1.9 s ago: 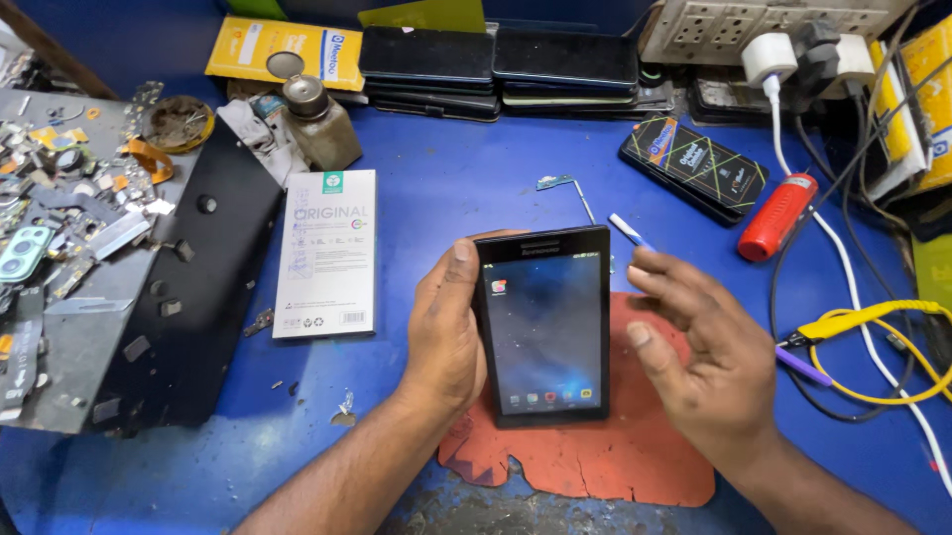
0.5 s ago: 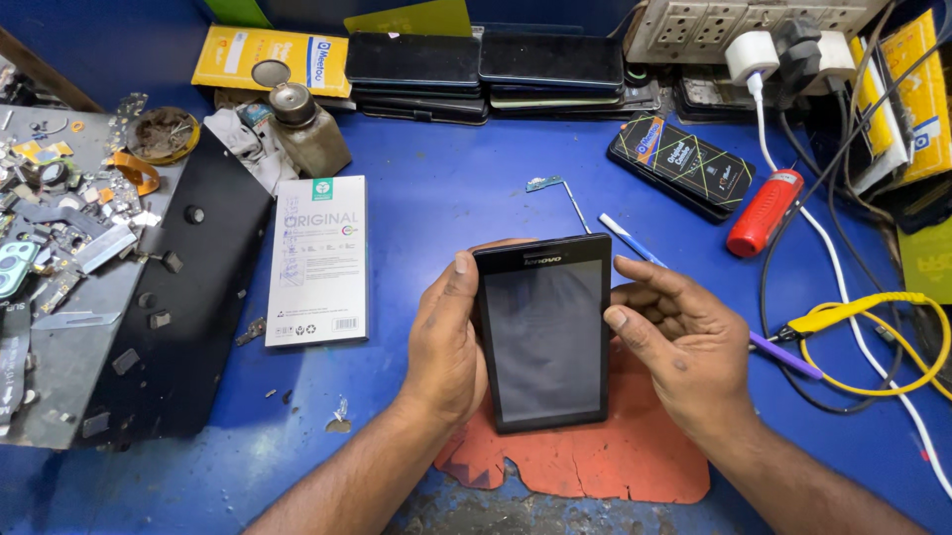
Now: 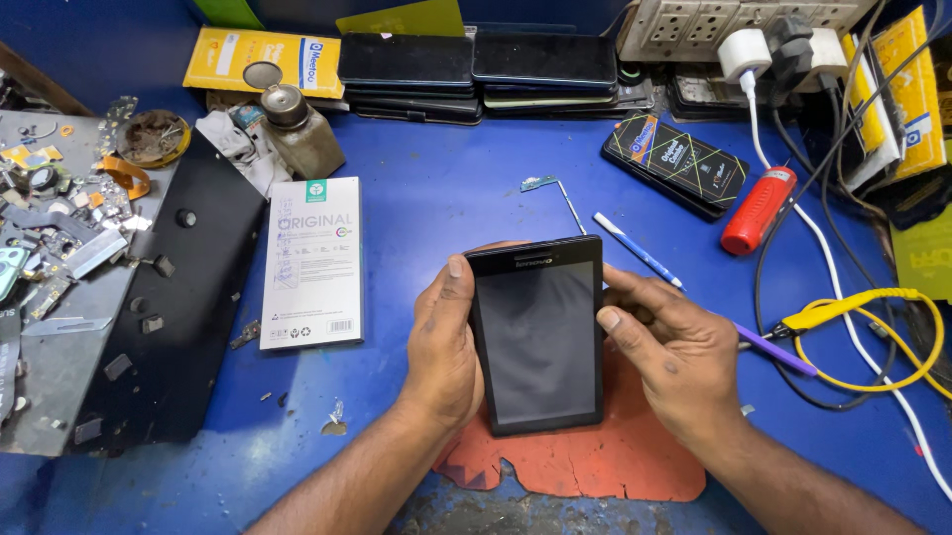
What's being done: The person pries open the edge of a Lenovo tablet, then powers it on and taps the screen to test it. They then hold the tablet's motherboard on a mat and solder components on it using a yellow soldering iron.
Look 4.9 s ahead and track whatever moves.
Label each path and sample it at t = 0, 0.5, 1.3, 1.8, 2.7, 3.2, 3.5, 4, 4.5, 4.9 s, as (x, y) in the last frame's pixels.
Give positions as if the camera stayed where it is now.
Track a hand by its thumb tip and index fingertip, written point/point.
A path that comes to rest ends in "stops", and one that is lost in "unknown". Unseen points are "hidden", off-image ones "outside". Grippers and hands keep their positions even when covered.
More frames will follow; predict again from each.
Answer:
black Lenovo tablet: (538, 336) (538, 336) (539, 335) (536, 336) (539, 336) (569, 263) (570, 221) (511, 335) (541, 421) (550, 432)
left hand: (454, 258)/(514, 250) (451, 255)/(510, 253) (453, 256)/(512, 251) (451, 261)/(505, 249) (498, 266)/(526, 251) (491, 242)/(490, 215) (553, 303)/(549, 277) (458, 328)/(397, 280) (523, 436)/(498, 391) (517, 454)/(527, 432)
right hand: (607, 319)/(609, 272) (607, 317)/(611, 266) (608, 316)/(610, 266) (607, 318)/(607, 273) (609, 314)/(611, 265) (619, 317)/(628, 293) unknown

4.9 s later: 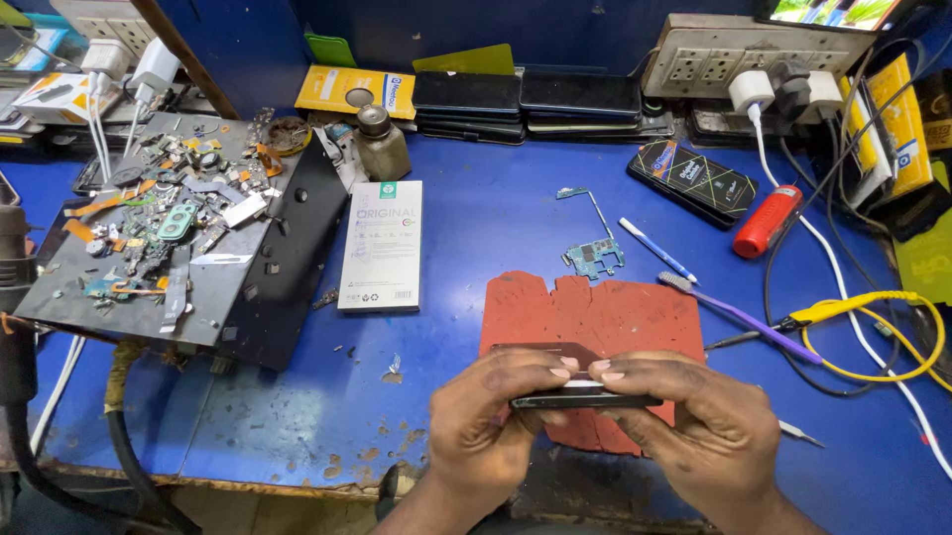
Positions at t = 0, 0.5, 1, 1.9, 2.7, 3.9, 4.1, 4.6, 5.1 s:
black Lenovo tablet: (577, 386) (551, 390) (519, 362) (441, 437) (463, 405) (479, 393) stops
left hand: (549, 404)/(558, 376) (457, 454)/(452, 360) (443, 385)/(454, 368) (312, 402)/(373, 370) (340, 348)/(397, 327) (359, 328)/(414, 313) stops
right hand: (609, 416)/(615, 380) (603, 459)/(605, 435) (570, 382)/(605, 304) (487, 424)/(474, 353) (499, 399)/(494, 317) (507, 381)/(512, 297) (510, 381)/(512, 298) (509, 387)/(509, 300) (502, 389)/(503, 304)

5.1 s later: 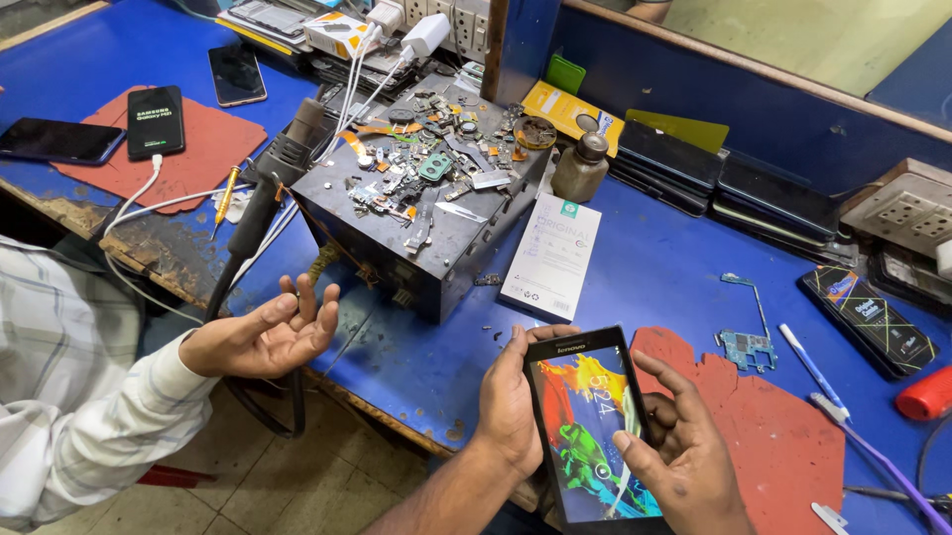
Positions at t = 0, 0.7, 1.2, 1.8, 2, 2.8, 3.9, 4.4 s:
black Lenovo tablet: (598, 431) (565, 421) (477, 436) hidden hidden hidden hidden hidden
blue circuit board: (745, 348) (745, 348) (745, 348) (745, 348) (745, 348) (745, 348) (748, 362) (706, 447)
yellow soldering iron: (900, 495) (900, 495) (900, 495) (900, 495) (900, 495) outside outside outside
left hand: (513, 326)/(567, 335) (467, 318)/(525, 319) (410, 404)/(424, 368) (289, 302)/(298, 293) (322, 316)/(329, 309) (718, 383)/(726, 336) (727, 368)/(752, 347) (679, 428)/(725, 416)
right hand: (618, 437)/(642, 358) (615, 492)/(621, 407) (581, 512)/(563, 441) (878, 488)/(888, 468) (908, 496)/(924, 477) (928, 515)/(937, 495) outside outside

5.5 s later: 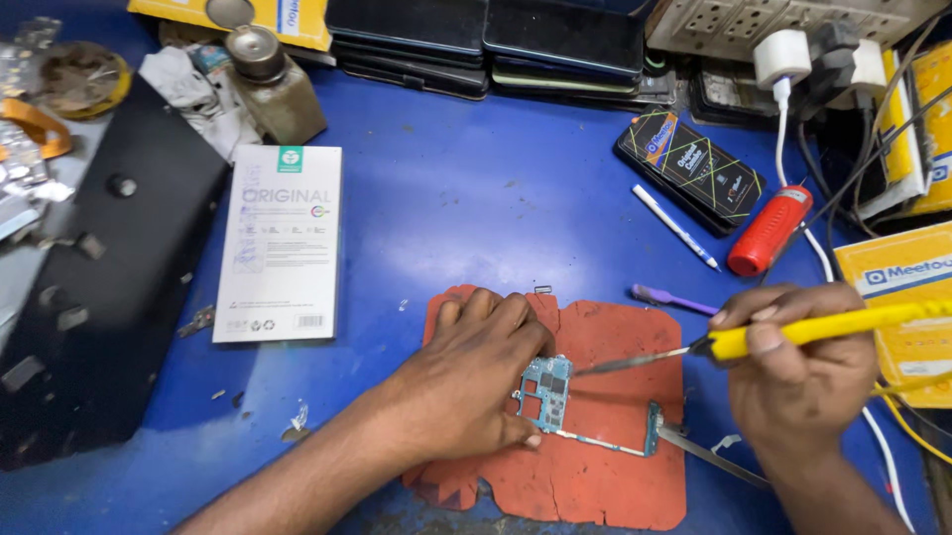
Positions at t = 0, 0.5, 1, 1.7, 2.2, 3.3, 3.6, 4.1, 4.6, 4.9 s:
yellow soldering iron: (773, 336) (753, 368) (726, 372) (731, 374) (727, 375) (721, 370) (721, 371) (718, 371) (707, 359) (712, 362)
left hand: (528, 446)/(542, 357) (532, 448)/(535, 358) (541, 449)/(543, 356) (536, 434)/(552, 351) (538, 436)/(547, 365) (530, 430)/(541, 366) (529, 427)/(539, 363) (536, 430)/(544, 364) (529, 423)/(535, 362) (527, 427)/(529, 368)
right hand: (765, 323)/(778, 328) (744, 363)/(776, 351) (725, 370)/(757, 353) (731, 375)/(763, 360) (718, 373)/(755, 356) (701, 374)/(733, 358) (699, 371)/(729, 358) (702, 371)/(731, 355) (694, 354)/(719, 344) (690, 364)/(714, 349)

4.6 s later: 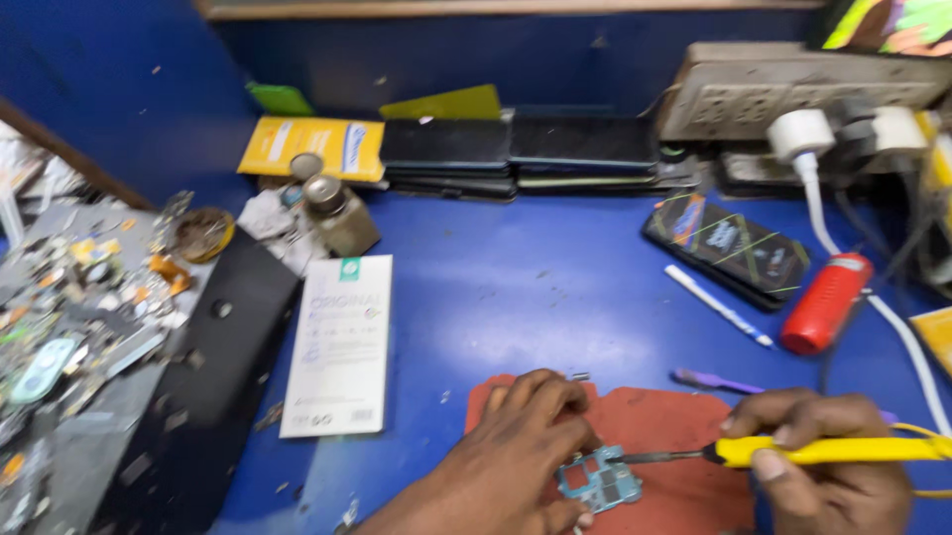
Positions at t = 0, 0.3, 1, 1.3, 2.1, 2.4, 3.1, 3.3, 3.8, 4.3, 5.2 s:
right hand: (760, 444)/(788, 432) (757, 456)/(782, 438) (755, 459)/(783, 440) (751, 458)/(782, 443) (754, 460)/(784, 441) stops

